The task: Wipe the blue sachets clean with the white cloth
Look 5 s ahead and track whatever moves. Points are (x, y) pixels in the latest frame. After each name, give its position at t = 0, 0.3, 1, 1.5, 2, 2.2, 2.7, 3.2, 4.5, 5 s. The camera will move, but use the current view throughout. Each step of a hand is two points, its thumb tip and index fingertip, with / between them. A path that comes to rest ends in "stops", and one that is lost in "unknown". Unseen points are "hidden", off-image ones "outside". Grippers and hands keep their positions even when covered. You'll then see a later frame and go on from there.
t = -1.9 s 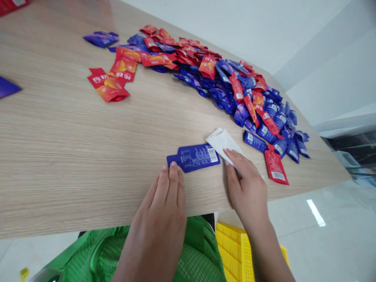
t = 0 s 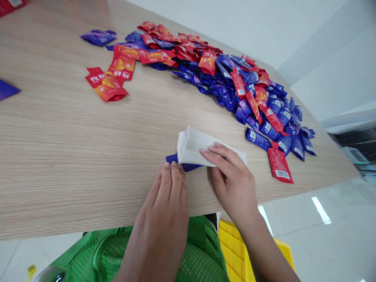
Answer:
white cloth: (204, 150) (218, 147) (186, 152) (197, 149) (214, 139) (189, 153) (188, 156) (210, 145) (219, 142) (227, 141)
blue sachet: (189, 164) (194, 156) (206, 144) (184, 163) (193, 155) (207, 144) (206, 145) (193, 157) stops
right hand: (217, 163)/(200, 152) (231, 161)/(219, 149) (209, 165)/(193, 153) (211, 166)/(196, 153) (222, 160)/(213, 140) (199, 170)/(179, 152) (204, 176)/(185, 149) (221, 168)/(213, 140) (225, 161)/(217, 137) (228, 157)/(219, 138)

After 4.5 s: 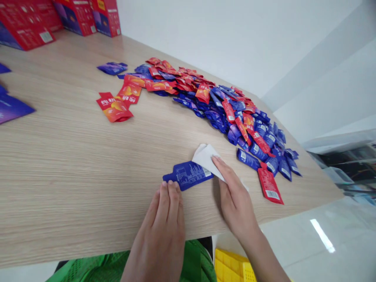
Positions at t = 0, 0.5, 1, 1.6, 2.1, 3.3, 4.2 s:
white cloth: (214, 163) (221, 162) (217, 163) (222, 161) (218, 160) (219, 163) (218, 164)
blue sachet: (190, 175) (191, 173) (190, 174) (191, 173) (191, 174) (186, 164) (67, 126)
left hand: (174, 225)/(179, 192) (174, 224)/(179, 192) (173, 225)/(177, 192) (173, 225)/(177, 192) (172, 225)/(178, 193) (174, 173)/(176, 165) (75, 143)/(80, 130)

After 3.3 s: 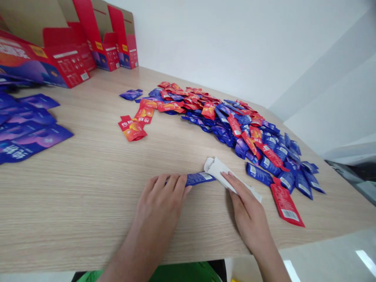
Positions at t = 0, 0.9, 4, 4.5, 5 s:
white cloth: (228, 177) (227, 178) (232, 185) stops
blue sachet: (195, 179) (97, 148) hidden hidden hidden
blue sachet: (241, 148) (241, 148) (241, 148) (250, 158) (216, 166)
left hand: (184, 188)/(185, 180) (102, 162)/(105, 150) unknown
right hand: (231, 191)/(222, 175) (230, 191)/(220, 177) (238, 155)/(241, 151) (248, 152)/(247, 152) (234, 165)/(234, 166)

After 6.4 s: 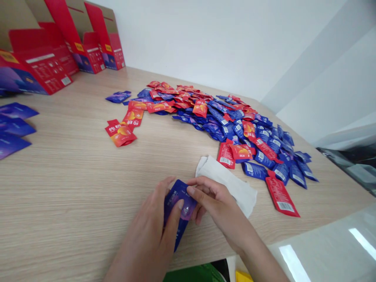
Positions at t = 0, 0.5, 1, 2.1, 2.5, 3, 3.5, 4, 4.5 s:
white cloth: (228, 182) (220, 179) (230, 173) (178, 185) (204, 175) (209, 171) (219, 172) (209, 172) (214, 172)
blue sachet: (179, 208) (173, 197) (177, 192) (198, 169) (191, 191) (190, 187) (191, 186) (191, 189) (190, 189)
left hand: (177, 201)/(177, 183) (162, 219)/(175, 192) (166, 222)/(175, 195) (172, 230)/(178, 208) (174, 226)/(181, 202) (173, 227)/(179, 202) (176, 229)/(180, 203) stops
right hand: (186, 185)/(183, 188) (217, 188)/(216, 181) (239, 179)/(234, 170) (192, 203)/(167, 183) (219, 195)/(206, 174) (221, 196)/(207, 174) (217, 187)/(211, 170) (211, 187)/(201, 172) (212, 190)/(200, 173)

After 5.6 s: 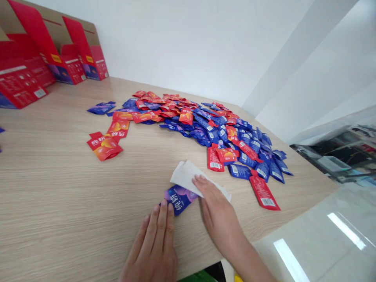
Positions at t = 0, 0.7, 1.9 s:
white cloth: (197, 182) (202, 180) (176, 190)
blue sachet: (180, 198) (184, 197) (194, 181)
right hand: (203, 199)/(190, 181) (208, 197)/(199, 179) (192, 205)/(174, 189)

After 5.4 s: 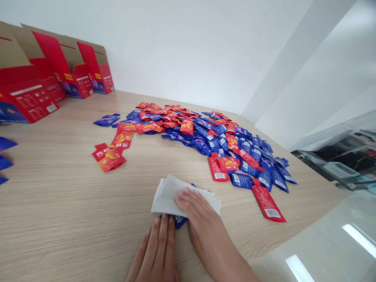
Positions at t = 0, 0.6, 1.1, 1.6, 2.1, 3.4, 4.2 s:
white cloth: (182, 199) (185, 200) (176, 210) (170, 208) (220, 193) (241, 194) (180, 209)
blue sachet: (180, 219) (183, 221) (194, 193) (193, 195) (188, 204) (190, 195) (192, 193)
left hand: (169, 256)/(173, 224) (172, 261)/(175, 227) (174, 270)/(175, 233) (175, 269)/(173, 233) (170, 229)/(174, 208) (178, 206)/(179, 211) (187, 281)/(182, 234)
right hand: (194, 216)/(173, 201) (199, 219)/(177, 200) (196, 229)/(172, 208) (198, 226)/(176, 206) (231, 205)/(222, 190) (244, 199)/(243, 185) (196, 226)/(174, 214)

